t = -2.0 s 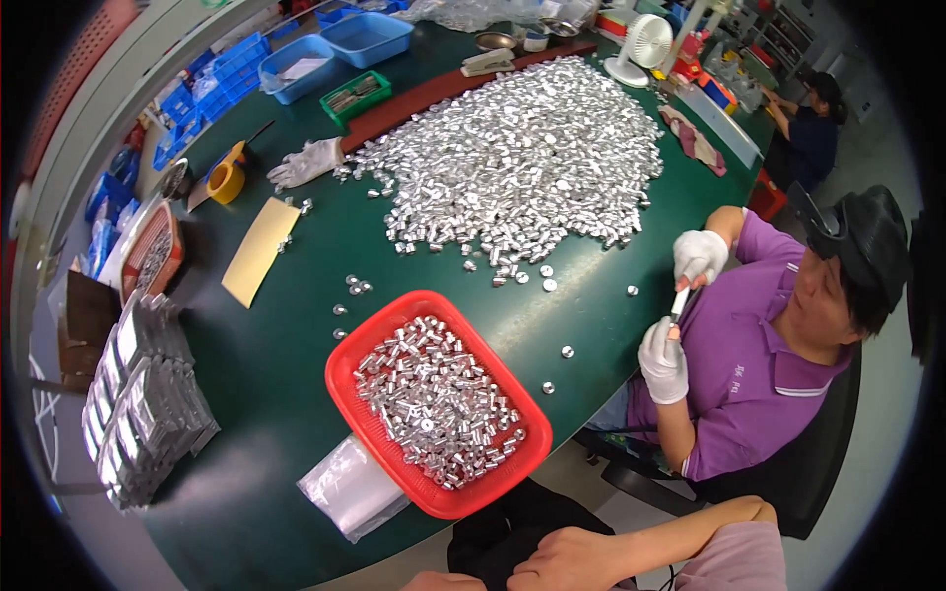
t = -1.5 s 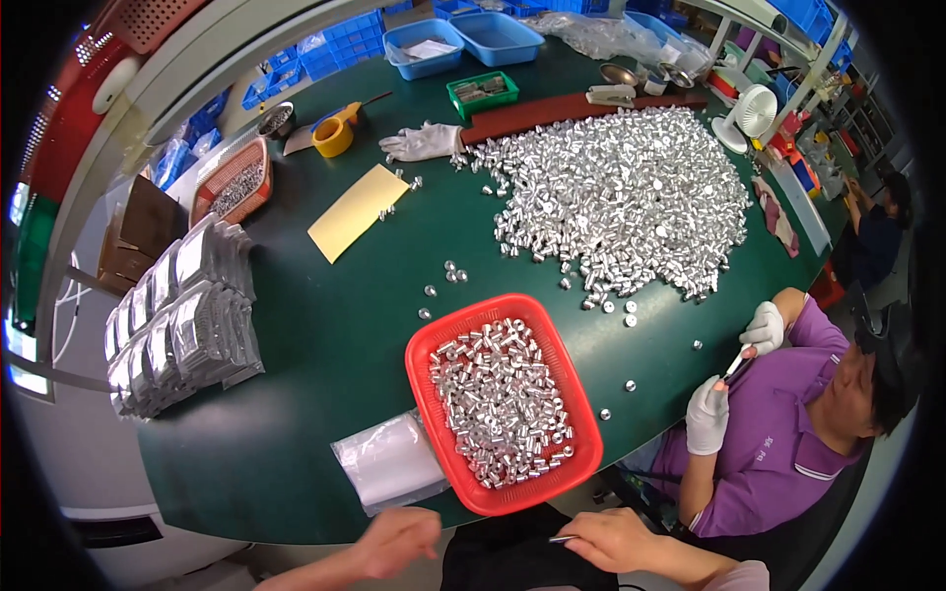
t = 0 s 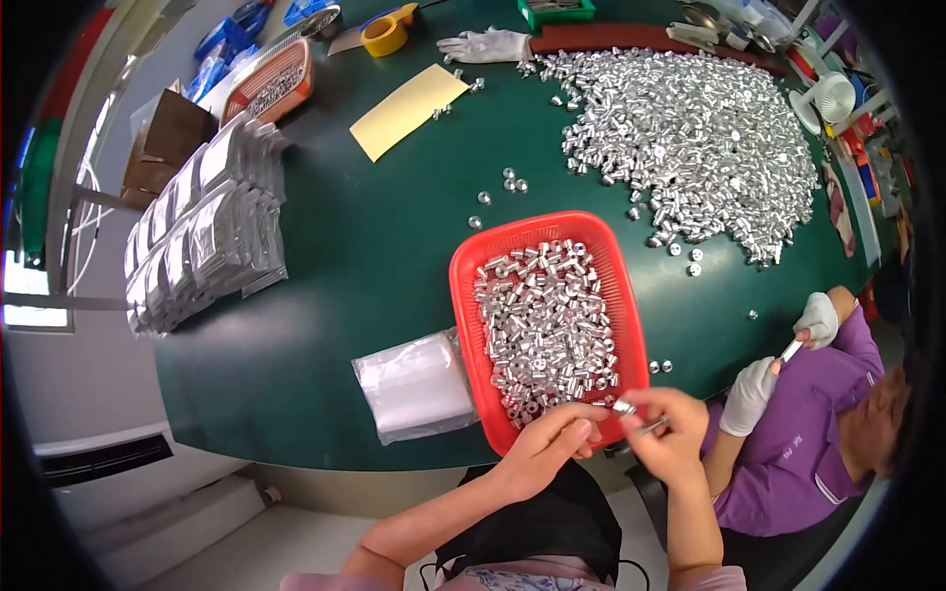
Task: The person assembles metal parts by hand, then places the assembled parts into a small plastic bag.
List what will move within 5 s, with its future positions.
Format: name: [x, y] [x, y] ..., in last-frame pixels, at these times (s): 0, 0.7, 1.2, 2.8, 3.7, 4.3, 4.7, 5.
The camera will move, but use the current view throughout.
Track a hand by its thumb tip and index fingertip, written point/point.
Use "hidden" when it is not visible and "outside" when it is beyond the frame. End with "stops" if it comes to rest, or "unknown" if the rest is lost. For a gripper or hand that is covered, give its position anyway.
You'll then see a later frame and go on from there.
steel pin with a metal end cap: [652, 424] [613, 427] [610, 435] outside outside outside outside outside
small aluminium cap: [624, 406] [576, 419] [575, 429] hidden outside outside outside outside
left hand: [583, 420]/[600, 426] [570, 433]/[582, 405] [568, 441]/[579, 412] outside outside outside outside outside
right hand: [622, 419]/[632, 398] [608, 434]/[617, 425] [604, 444]/[610, 433] outside outside outside outside outside

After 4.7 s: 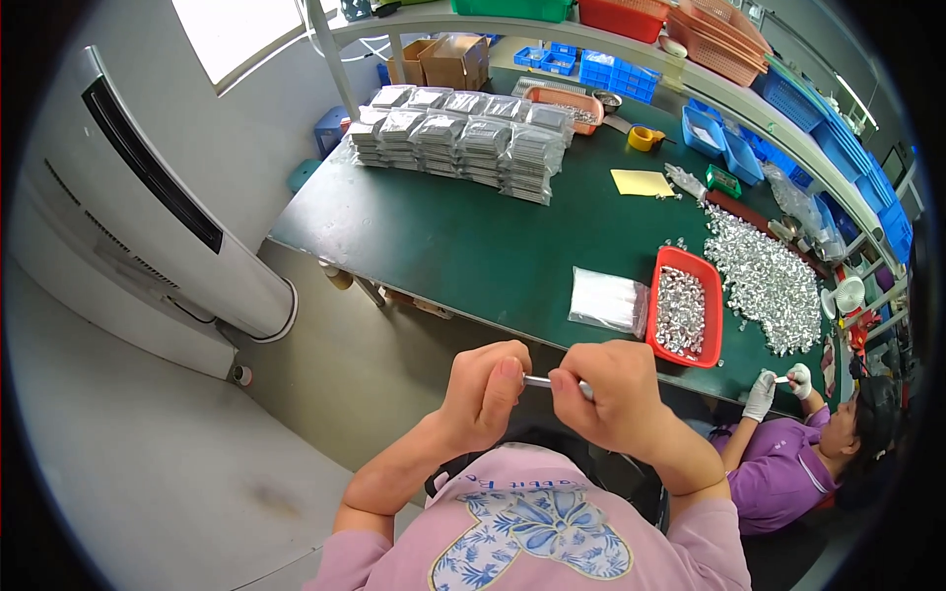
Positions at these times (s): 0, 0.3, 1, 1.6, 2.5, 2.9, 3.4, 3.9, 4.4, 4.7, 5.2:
steel pin with a metal end cap: [556, 384] [559, 394] [578, 377] [573, 411] [532, 473] [539, 463] [549, 451] [557, 439] [548, 448] hidden hidden
small aluminium cap: [533, 372] [537, 375] [544, 382] [526, 404] [499, 481] [507, 480] [529, 454] [545, 434] [540, 448] [552, 435] [544, 466]
left hand: [515, 361]/[517, 390] [514, 366]/[522, 395] [551, 397]/[561, 360] [542, 415]/[537, 385] [513, 477]/[510, 463] [518, 478]/[557, 455] [530, 489]/[543, 459] [579, 342]/[630, 410] [572, 355]/[615, 410] [572, 321]/[618, 380] [572, 378]/[601, 414]
right hand: [554, 379]/[576, 386] [559, 381]/[574, 393] [592, 365]/[582, 389] [568, 415]/[579, 413] [538, 487]/[539, 473] [506, 475]/[505, 462] [496, 496]/[501, 480] [556, 444]/[568, 438] [543, 454]/[538, 442] [552, 444]/[548, 430] [558, 466]/[569, 463]

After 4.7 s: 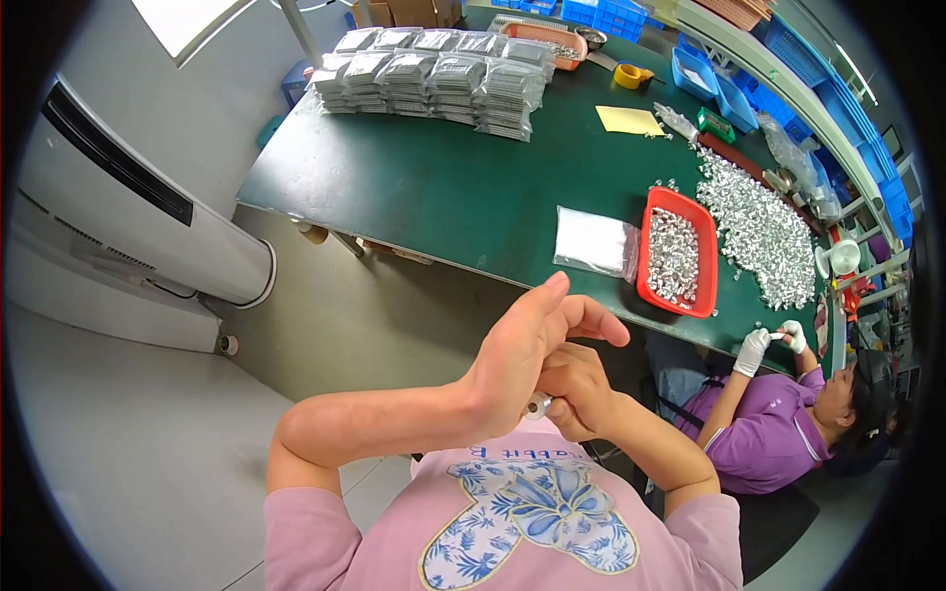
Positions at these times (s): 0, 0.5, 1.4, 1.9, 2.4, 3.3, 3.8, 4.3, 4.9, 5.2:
steel pin with a metal end cap: hidden hidden [545, 405] [586, 474] [589, 254] [587, 329] [586, 342] [593, 355] stops
small aluminium cap: [537, 405] [529, 440] hidden hidden [478, 282] [539, 352] [539, 363] [534, 375] [514, 337] [532, 336]
left hand: [556, 272]/[611, 340] [557, 343]/[592, 383] [565, 424]/[533, 399] [500, 508]/[474, 498] [482, 286]/[498, 260] [556, 358]/[544, 331] [559, 375]/[546, 350] [560, 383]/[549, 361] [521, 353]/[531, 323] [524, 317]/[551, 321]
right hand: [538, 413]/[533, 396] [544, 439]/[557, 436] [587, 387]/[612, 398] [696, 422]/[725, 437] [595, 265]/[575, 266] [564, 345]/[560, 328] [564, 363]/[562, 342] [560, 378]/[565, 356] [549, 370]/[570, 342] [552, 358]/[575, 330]

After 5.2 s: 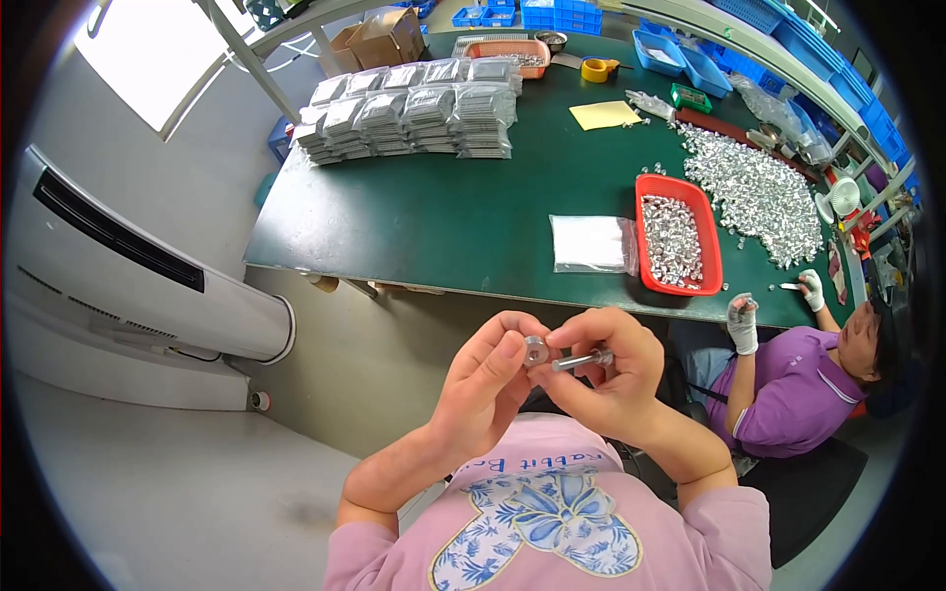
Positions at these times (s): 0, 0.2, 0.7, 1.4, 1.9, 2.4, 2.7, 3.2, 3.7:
steel pin with a metal end cap: [582, 361] [579, 361] [575, 353] [752, 319] [729, 282] [643, 305] [625, 306] [527, 231] [590, 229]
small aluminium cap: [534, 350] [536, 353] [562, 342] hidden hidden [728, 265] stops
small aluminium cap: hidden hidden hidden [632, 290] [632, 290] [632, 290] [597, 271] [508, 228] [546, 229]
left hand: [509, 336]/[538, 335] [512, 336]/[540, 344] [546, 330]/[571, 337] [493, 324]/[497, 327] [453, 405]/[454, 410] [432, 370]/[434, 374] [374, 346]/[376, 350] [485, 219]/[502, 216] [545, 226]/[552, 208]
right hand: [545, 369]/[560, 340] [546, 369]/[558, 341] [563, 354]/[575, 332] [739, 312]/[745, 317] [722, 283]/[731, 290] [647, 300]/[653, 298] [631, 308]/[633, 314] [500, 229]/[512, 214] [592, 237]/[597, 223]

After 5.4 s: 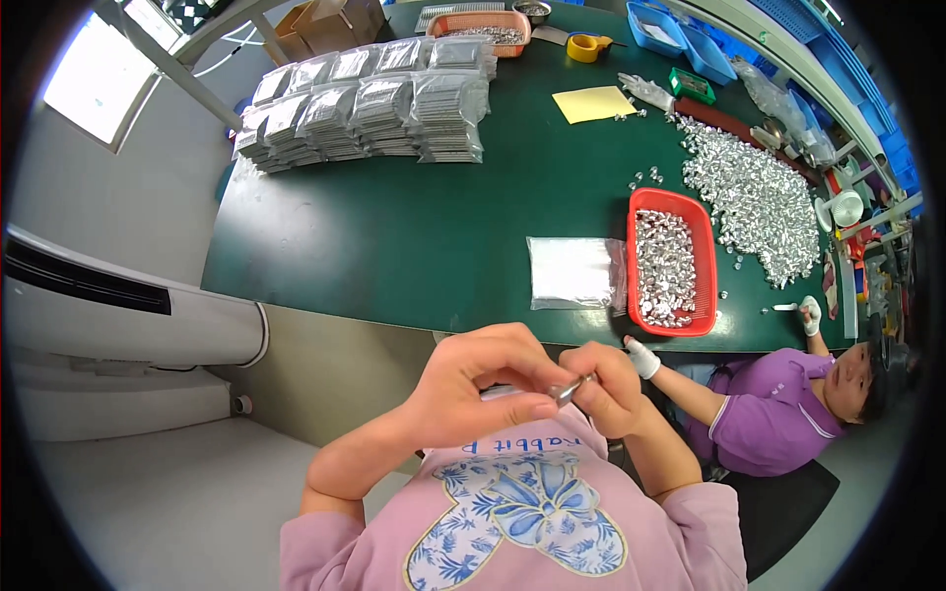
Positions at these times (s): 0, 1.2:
steel pin with a metal end cap: [576, 384] [507, 407]
small aluminium cap: [562, 394] [483, 408]
left hand: [556, 416]/[559, 376] [491, 298]/[546, 358]
right hand: [578, 386]/[563, 375] [507, 410]/[541, 408]

